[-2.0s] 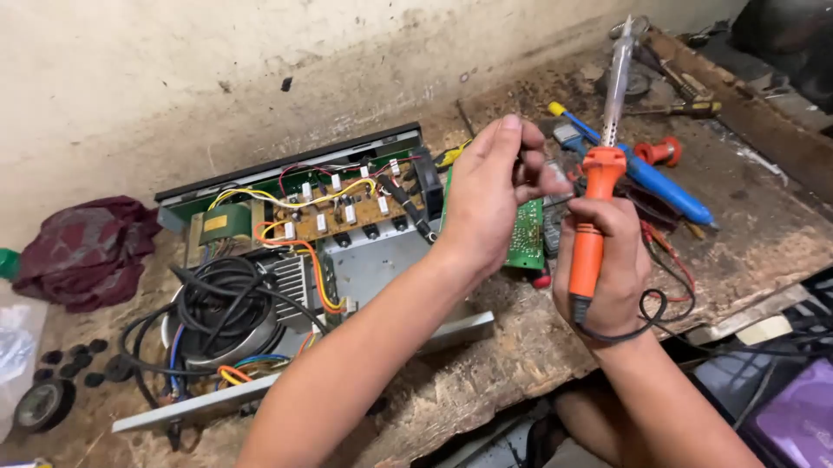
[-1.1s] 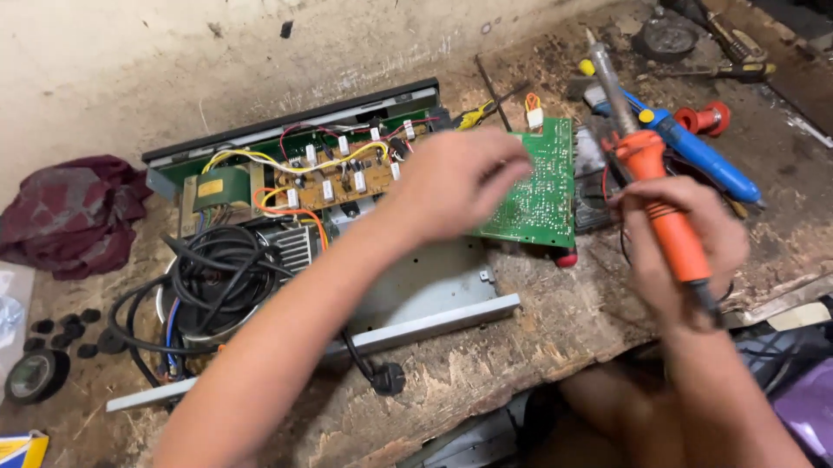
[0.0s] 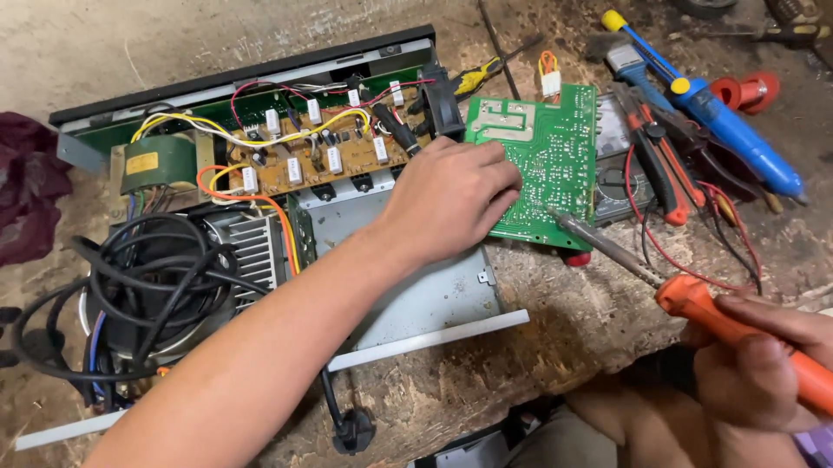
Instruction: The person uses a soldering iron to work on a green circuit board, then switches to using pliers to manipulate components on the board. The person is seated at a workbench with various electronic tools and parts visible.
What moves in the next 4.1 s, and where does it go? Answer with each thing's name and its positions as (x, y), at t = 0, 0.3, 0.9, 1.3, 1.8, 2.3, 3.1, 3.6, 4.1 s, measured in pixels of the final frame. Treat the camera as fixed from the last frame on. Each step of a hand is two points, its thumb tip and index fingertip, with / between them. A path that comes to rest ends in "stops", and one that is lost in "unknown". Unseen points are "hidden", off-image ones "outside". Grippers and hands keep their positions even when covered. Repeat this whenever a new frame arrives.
orange-handled soldering iron: (687, 298) (682, 300) (679, 300) (679, 300) (676, 301) (676, 302) (800, 116) (709, 126) (687, 135)
left hand: (521, 193)/(516, 190) (521, 198)/(515, 195) (523, 196)/(517, 196) (523, 198)/(518, 197) (523, 200)/(518, 198) (525, 202)/(519, 198) (495, 183)/(491, 181) (504, 193)/(503, 194) (505, 196)/(496, 195)
right hand: (763, 340)/(725, 298) (751, 338)/(720, 301) (753, 338)/(730, 305) (756, 335)/(732, 308) (754, 337)/(729, 301) (752, 337)/(722, 300) outside (771, 71)/(767, 89) (734, 79)/(737, 109)

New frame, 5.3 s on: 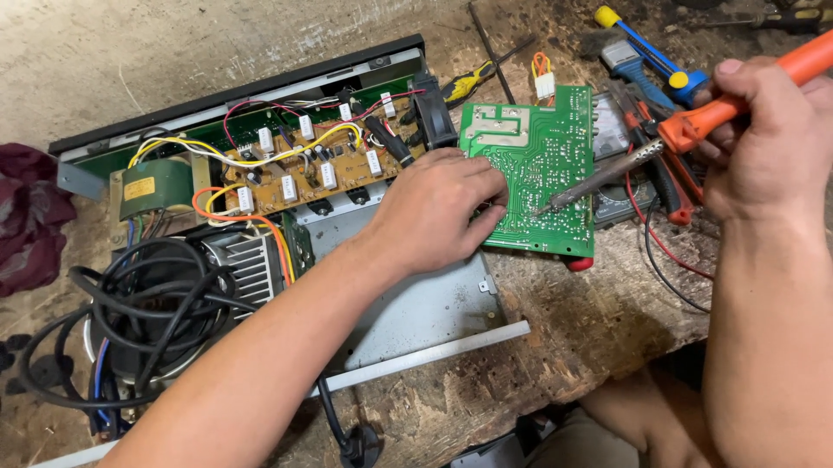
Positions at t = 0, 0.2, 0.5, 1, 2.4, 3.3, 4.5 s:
right hand: (729, 73)/(736, 101) (728, 68)/(730, 101) (727, 70)/(733, 97) (726, 70)/(734, 89) (732, 72)/(741, 93) (734, 67)/(741, 91) (741, 64)/(749, 84)

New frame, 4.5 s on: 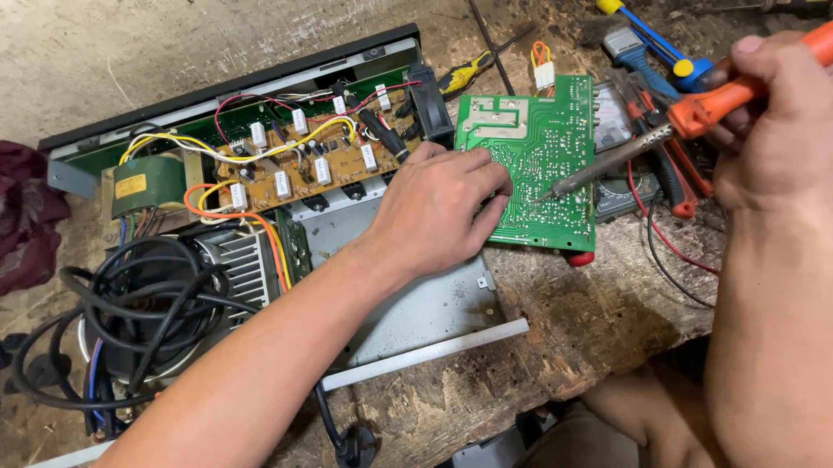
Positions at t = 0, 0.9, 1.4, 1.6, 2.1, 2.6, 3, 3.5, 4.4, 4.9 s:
left hand: (506, 197)/(501, 197) (517, 204)/(507, 203) (518, 204)/(511, 202) (508, 194)/(513, 192) (513, 203)/(513, 201) (512, 203)/(511, 201) (513, 205)/(512, 203) (518, 202)/(516, 202) stops

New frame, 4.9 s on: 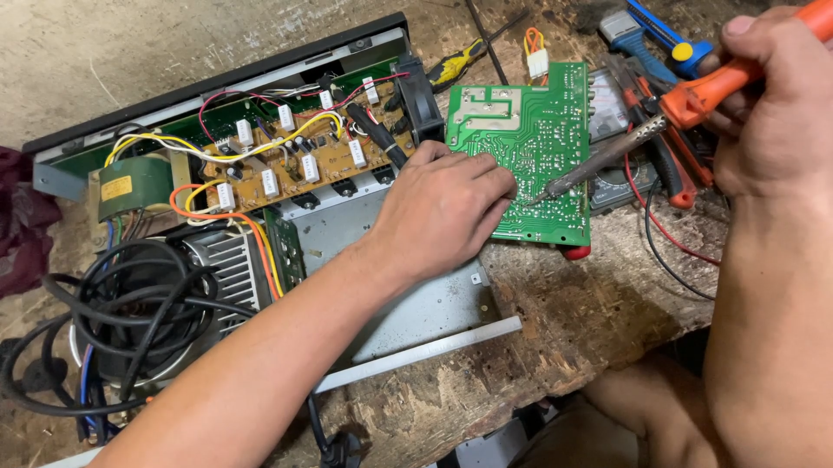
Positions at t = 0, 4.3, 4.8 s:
orange-handled soldering iron: (686, 104) (714, 227) (708, 233)
left hand: (512, 196)/(510, 195) (497, 176)/(494, 179) (494, 175)/(489, 183)
right hand: (742, 33)/(752, 51) (775, 194)/(777, 190) unknown

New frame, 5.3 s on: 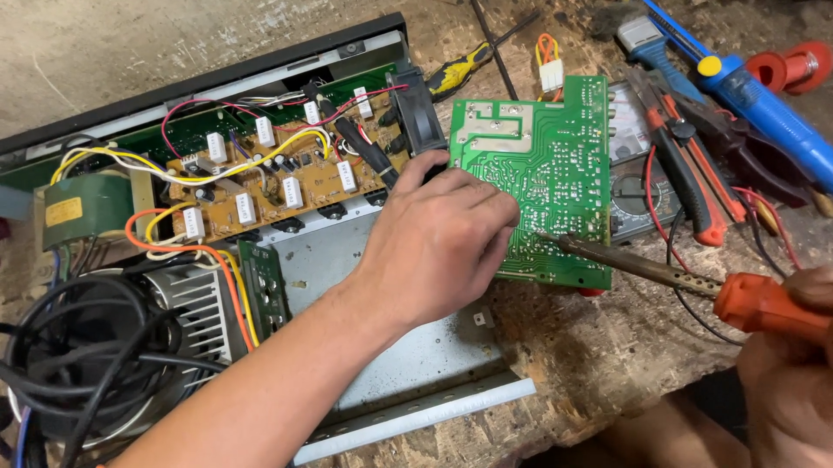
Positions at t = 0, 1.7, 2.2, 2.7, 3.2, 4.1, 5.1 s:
orange-handled soldering iron: (747, 302) (825, 293) (668, 261) (773, 256) (760, 352) (702, 367) (678, 378)
left hand: (502, 221)/(495, 233) (521, 208)/(507, 210) (591, 314)/(577, 291) (524, 260)/(531, 265) (481, 229)/(475, 246) (478, 243)/(469, 257) (499, 252)/(483, 248)
right hand: (825, 284)/(824, 281) outside/(797, 280) (629, 311)/(668, 304) (761, 350)/(782, 283) (762, 364)/(794, 363) (790, 439)/(751, 378) (729, 434)/(704, 385)

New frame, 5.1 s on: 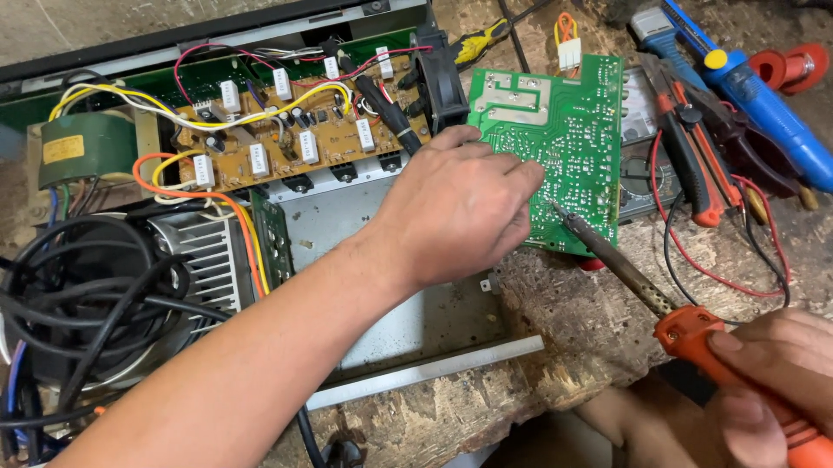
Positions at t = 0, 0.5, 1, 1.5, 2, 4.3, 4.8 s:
orange-handled soldering iron: (690, 334) (718, 334) (702, 336) (692, 335) (689, 336) (738, 331) (699, 196)
left hand: (527, 210)/(511, 207) (523, 198)/(518, 194) (531, 205)/(521, 201) (535, 211)/(526, 192) (540, 214)/(530, 191) (544, 174)/(533, 179) (615, 235)/(606, 234)
right hand: (737, 381)/(713, 341) (775, 396)/(758, 353) (756, 392)/(733, 348) (738, 384)/(715, 343) (734, 396)/(711, 339) (773, 367)/(764, 384) (661, 240)/(691, 227)

